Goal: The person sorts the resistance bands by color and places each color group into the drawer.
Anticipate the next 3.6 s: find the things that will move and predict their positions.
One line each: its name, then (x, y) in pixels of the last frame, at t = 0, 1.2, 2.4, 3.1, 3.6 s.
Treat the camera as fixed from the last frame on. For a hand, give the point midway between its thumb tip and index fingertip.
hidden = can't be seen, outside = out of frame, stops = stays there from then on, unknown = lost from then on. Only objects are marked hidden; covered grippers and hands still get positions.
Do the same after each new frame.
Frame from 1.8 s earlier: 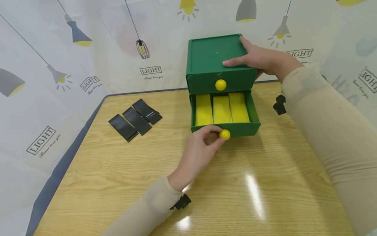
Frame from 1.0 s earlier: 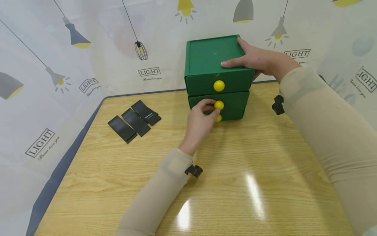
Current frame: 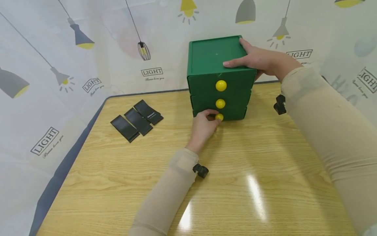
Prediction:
green drawer with yellow knob: (221, 115) (225, 135) (224, 140) (226, 146) (223, 146)
left hand: (219, 117) (223, 140) (221, 144) (224, 151) (159, 111)

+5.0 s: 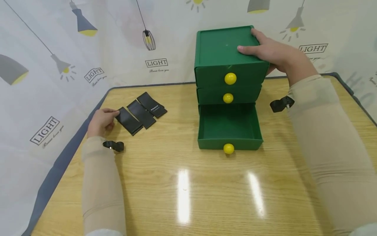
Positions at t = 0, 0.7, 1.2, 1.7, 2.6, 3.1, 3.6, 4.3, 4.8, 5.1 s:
black resistance band: (128, 121) (124, 117) (120, 110) (122, 102) (169, 105) (203, 125) (207, 126) stops
left hand: (123, 112) (118, 104) (115, 97) (117, 90) (163, 90) (200, 106) (206, 107) (208, 111) stops

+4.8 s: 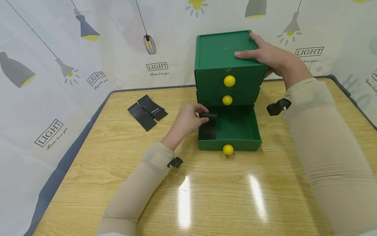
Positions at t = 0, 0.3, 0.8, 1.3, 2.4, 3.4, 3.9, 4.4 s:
black resistance band: (142, 117) (142, 117) (142, 117) (142, 117) (143, 117) (139, 115) (132, 110) (132, 94)
left hand: (208, 115) (206, 114) (196, 107) (158, 94) (136, 106) (133, 106) (127, 97) (130, 79)

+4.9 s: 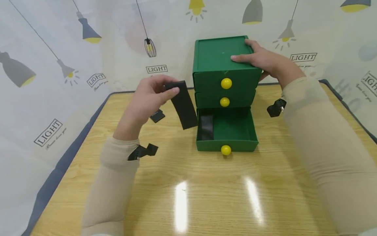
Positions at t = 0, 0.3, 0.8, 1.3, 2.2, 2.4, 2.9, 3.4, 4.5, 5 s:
black resistance band: (183, 105) (210, 117) (222, 130) (220, 128) stops
left hand: (180, 88) (210, 100) (224, 110) (221, 108) (220, 112) (220, 114) (220, 115) (220, 116) (190, 94) (155, 81)

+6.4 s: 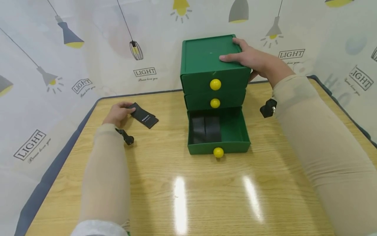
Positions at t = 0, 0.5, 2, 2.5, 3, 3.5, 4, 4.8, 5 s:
black resistance band with white print: (143, 115) (143, 114) (144, 114) (145, 115) (144, 114) (139, 95) (159, 93) (212, 114) (221, 122)
left hand: (138, 106) (138, 106) (138, 106) (139, 107) (138, 103) (137, 86) (157, 79) (213, 101) (221, 108)

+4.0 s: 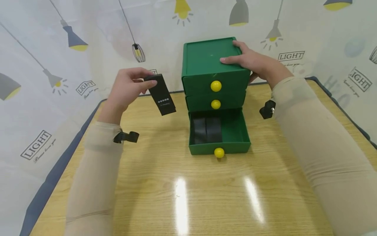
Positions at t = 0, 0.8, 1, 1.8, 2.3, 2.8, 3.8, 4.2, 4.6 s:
black resistance band with white print: (161, 94) (213, 115) (222, 123) (233, 130) (234, 129) (231, 127) stops
left hand: (159, 81) (214, 102) (222, 109) (229, 111) (228, 111) (229, 115) (232, 118) stops

